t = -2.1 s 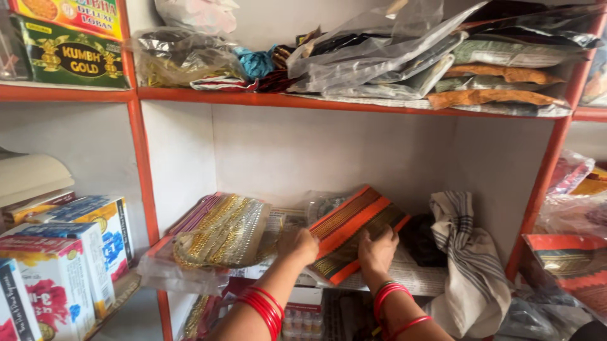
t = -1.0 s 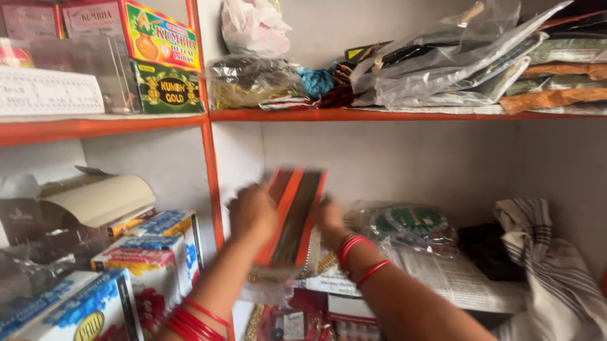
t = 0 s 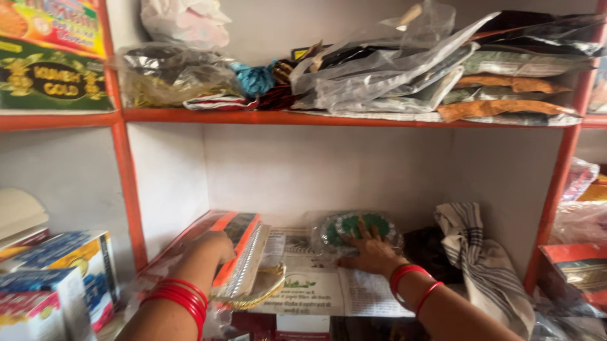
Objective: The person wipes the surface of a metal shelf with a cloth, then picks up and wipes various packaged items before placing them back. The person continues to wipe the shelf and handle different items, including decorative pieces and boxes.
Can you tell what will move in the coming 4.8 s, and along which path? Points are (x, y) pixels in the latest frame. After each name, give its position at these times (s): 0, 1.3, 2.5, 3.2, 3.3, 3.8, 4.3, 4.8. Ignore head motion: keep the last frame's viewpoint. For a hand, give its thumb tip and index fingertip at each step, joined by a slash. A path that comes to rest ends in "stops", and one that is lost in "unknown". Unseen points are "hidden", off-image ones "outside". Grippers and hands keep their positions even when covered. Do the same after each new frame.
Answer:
orange striped fabric packet with dark border: (226, 244) (210, 250) stops
white checked cloth: (484, 270) (490, 297) (368, 290) (373, 295) stops
small clear bag of multicoloured decorative pieces: (583, 223) (583, 223) (583, 223) (583, 223) (583, 223) outside outside (562, 161)
left hand: (233, 252)/(223, 249) (355, 268)/(340, 233) (316, 262)/(323, 249) (549, 280)/(562, 229) outside outside/(587, 236) outside (506, 181)/(510, 174)
right hand: (337, 266)/(341, 236) (476, 254)/(475, 245) (442, 274)/(423, 247) outside outside outside outside (602, 249)/(579, 200)

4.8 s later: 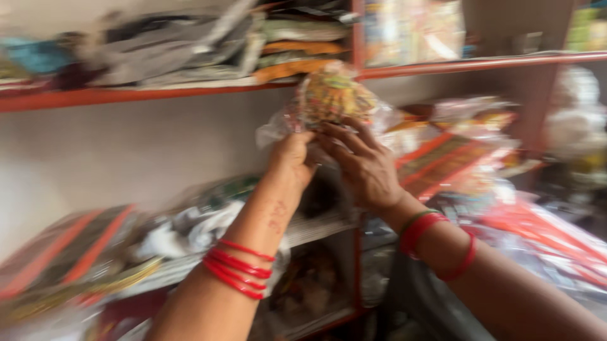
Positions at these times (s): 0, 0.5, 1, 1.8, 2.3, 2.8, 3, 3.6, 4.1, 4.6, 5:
orange striped fabric packet with gold bands: (446, 163) (446, 163) (446, 163) (453, 167) (469, 154) (318, 160) (88, 218) outside outside hidden hidden
small clear bag of multicoloured decorative pieces: (327, 109) (191, 158) (194, 214) (180, 212) stops
left hand: (313, 130)/(318, 124) (173, 182)/(172, 163) (184, 196)/(180, 204) (377, 170)/(374, 171) (412, 167)/(402, 150) (247, 198)/(246, 176) (107, 228)/(109, 221) outside outside (138, 195)/(125, 176) (375, 145)/(359, 130)
right hand: (343, 166)/(319, 135) (200, 230)/(175, 183) (329, 200)/(330, 154) (434, 172)/(446, 161) (459, 159)/(506, 142) (378, 136)/(374, 124) (263, 145)/(258, 136) (81, 208)/(80, 210) (22, 279)/(14, 263) (159, 163)/(163, 128) (371, 125)/(365, 112)

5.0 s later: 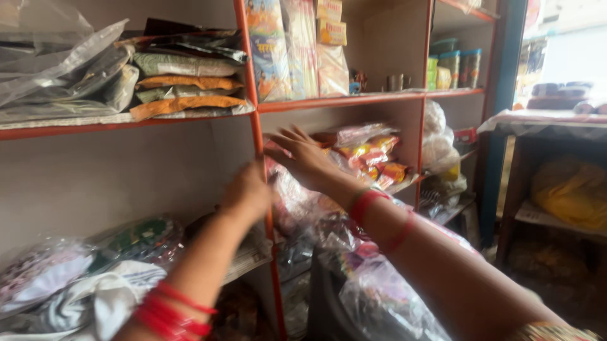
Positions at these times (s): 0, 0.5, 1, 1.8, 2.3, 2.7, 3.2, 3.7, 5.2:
small clear bag of multicoloured decorative pieces: (43, 273) (43, 273) (43, 273) (43, 273) (43, 273) (43, 273) (43, 273) (43, 273) outside
clear bag of round orange embroidered pieces: (327, 213) (327, 213) (359, 190) (372, 148) (228, 136) outside outside outside outside
left hand: (280, 172)/(266, 158) (360, 165)/(333, 129) (329, 197)/(286, 190) (310, 136)/(257, 108) (162, 105)/(38, 48) outside outside outside outside
right hand: (274, 155)/(270, 142) (355, 157)/(365, 129) (362, 193)/(377, 178) (357, 134)/(376, 101) (242, 99)/(275, 43) outside/(2, 44) outside (9, 256)/(47, 219) (43, 255)/(54, 253)

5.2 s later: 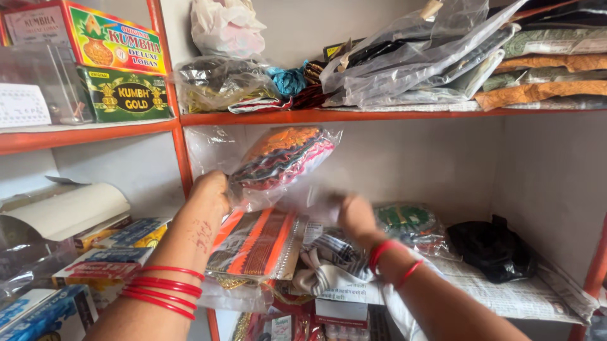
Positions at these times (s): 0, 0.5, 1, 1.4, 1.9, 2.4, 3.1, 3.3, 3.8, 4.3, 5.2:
white checked cloth: (346, 275) (346, 275) (440, 262) (515, 294) (429, 274) (278, 237) (277, 246) (279, 250) (253, 227) stops
small clear bag of multicoloured decorative pieces: (318, 204) (325, 223) (325, 223) (325, 223) (325, 223) (325, 223) (325, 223) (325, 223) (325, 223) hidden hidden
clear bag of round orange embroidered pieces: (282, 159) (312, 174) (381, 178) (397, 210) (396, 197) (390, 198) (356, 193) (354, 201) (363, 206) (374, 209) (374, 209)
left hand: (232, 178)/(230, 186) (273, 180)/(269, 191) (368, 182)/(360, 192) (391, 226)/(386, 241) (402, 210)/(381, 202) (266, 212)/(264, 173) (262, 233)/(251, 210) (263, 233)/(253, 211) (256, 223)/(258, 199) (448, 161)/(428, 125) outside
right hand: (341, 209)/(344, 210) (357, 293)/(357, 256) (457, 229)/(445, 225) (467, 279)/(461, 274) (443, 225)/(438, 220) (383, 221)/(367, 195) (335, 218)/(333, 201) (334, 179)/(345, 164) (340, 204)/(339, 190) (418, 176)/(411, 153) outside

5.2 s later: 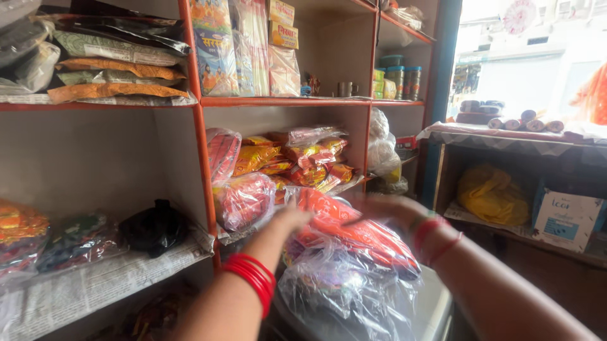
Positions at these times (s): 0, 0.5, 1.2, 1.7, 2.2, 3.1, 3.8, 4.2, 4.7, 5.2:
clear bag of red and black printed fabric: (356, 230) (354, 211) (238, 175) outside outside outside outside outside outside outside
left hand: (316, 213)/(289, 192) (335, 205)/(328, 203) (214, 77)/(224, 83) outside outside outside unknown
right hand: (348, 227)/(343, 210) (366, 234)/(363, 233) (246, 119)/(232, 77) (60, 61)/(66, 19) outside/(7, 114) (9, 181)/(4, 181) outside outside outside outside

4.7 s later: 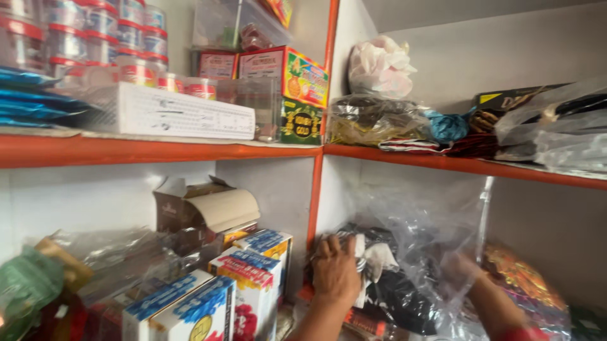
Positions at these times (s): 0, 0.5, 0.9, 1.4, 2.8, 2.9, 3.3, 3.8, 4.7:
white checked cloth: (370, 265) (363, 274) (396, 228) (372, 236) hidden hidden (326, 237) (395, 259) outside
clear bag of red and black printed fabric: (403, 279) (409, 266) (405, 270) (391, 275) (379, 237) (369, 265) (390, 263) (393, 263) (402, 262)
left hand: (355, 266)/(353, 235) (345, 244)/(339, 225) (372, 224)/(364, 199) (361, 250)/(357, 211) (328, 229)/(334, 232) (327, 244)/(324, 249) (339, 243)/(332, 249) (369, 184)/(360, 188) (556, 309)/(568, 295)
right hand: (446, 259)/(438, 261) (415, 229)/(407, 211) (331, 267)/(334, 253) (438, 270)/(438, 269) (372, 223)/(381, 208) (359, 260)/(364, 247) (359, 259)/(367, 243) (352, 275)/(346, 262) outside

